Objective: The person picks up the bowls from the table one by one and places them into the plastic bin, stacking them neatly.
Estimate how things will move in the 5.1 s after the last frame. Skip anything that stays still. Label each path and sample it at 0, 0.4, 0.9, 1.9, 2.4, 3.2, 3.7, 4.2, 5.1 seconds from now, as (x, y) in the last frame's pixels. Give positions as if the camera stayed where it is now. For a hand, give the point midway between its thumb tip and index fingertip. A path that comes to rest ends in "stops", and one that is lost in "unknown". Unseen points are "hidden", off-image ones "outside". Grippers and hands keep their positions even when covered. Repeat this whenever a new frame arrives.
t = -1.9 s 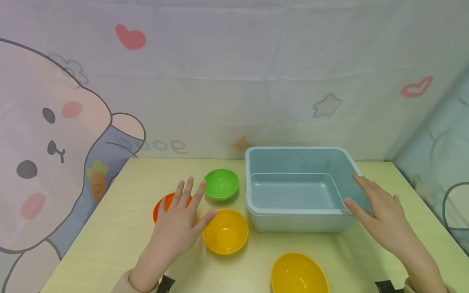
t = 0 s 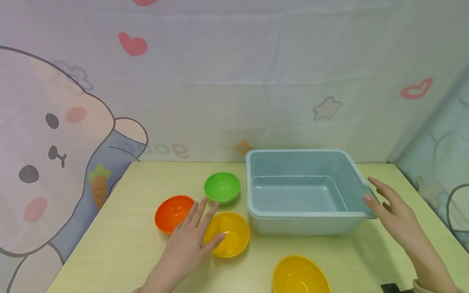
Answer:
right hand: (359, 183) (363, 185) (364, 187) (365, 191) (363, 195) (364, 198) stops

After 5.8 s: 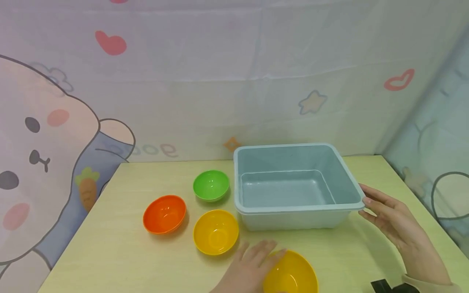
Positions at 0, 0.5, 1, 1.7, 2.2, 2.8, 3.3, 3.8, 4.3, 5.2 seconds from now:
yellow plastic bowl: (290, 276) (290, 276) (290, 276) (290, 276) (290, 276) (292, 277) (292, 277) (294, 276) (295, 274) (304, 269)
left hand: (283, 262) (293, 269) (296, 272) (297, 273) (298, 274) (299, 273) (296, 268) (295, 266) (295, 263) (303, 261)

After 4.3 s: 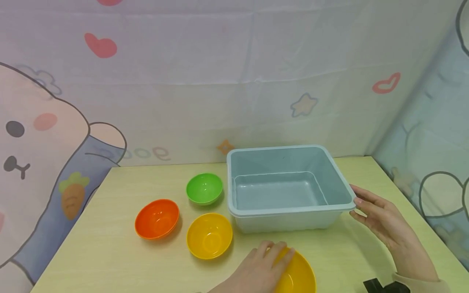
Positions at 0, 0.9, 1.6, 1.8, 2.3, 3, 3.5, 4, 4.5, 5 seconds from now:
yellow plastic bowl: (289, 275) (297, 270) (303, 263) (304, 261) (304, 253) (308, 219) (311, 207) (313, 195) (313, 182) (309, 169)
left hand: (289, 265) (297, 262) (303, 259) (302, 257) (302, 248) (305, 218) (308, 205) (309, 193) (309, 180) (306, 167)

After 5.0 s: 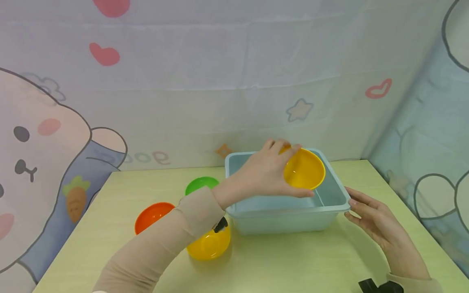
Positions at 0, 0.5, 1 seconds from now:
yellow plastic bowl: (303, 170) (304, 164) (306, 158)
left hand: (300, 168) (302, 162) (304, 156)

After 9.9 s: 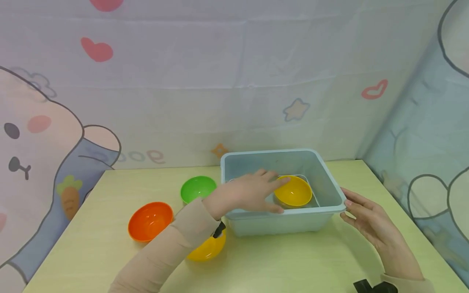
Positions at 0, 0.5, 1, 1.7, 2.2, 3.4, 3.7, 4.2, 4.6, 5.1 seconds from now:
left hand: (282, 192) (275, 195) (264, 197) (253, 203) (247, 207) (224, 223) (221, 226) (217, 227) stops

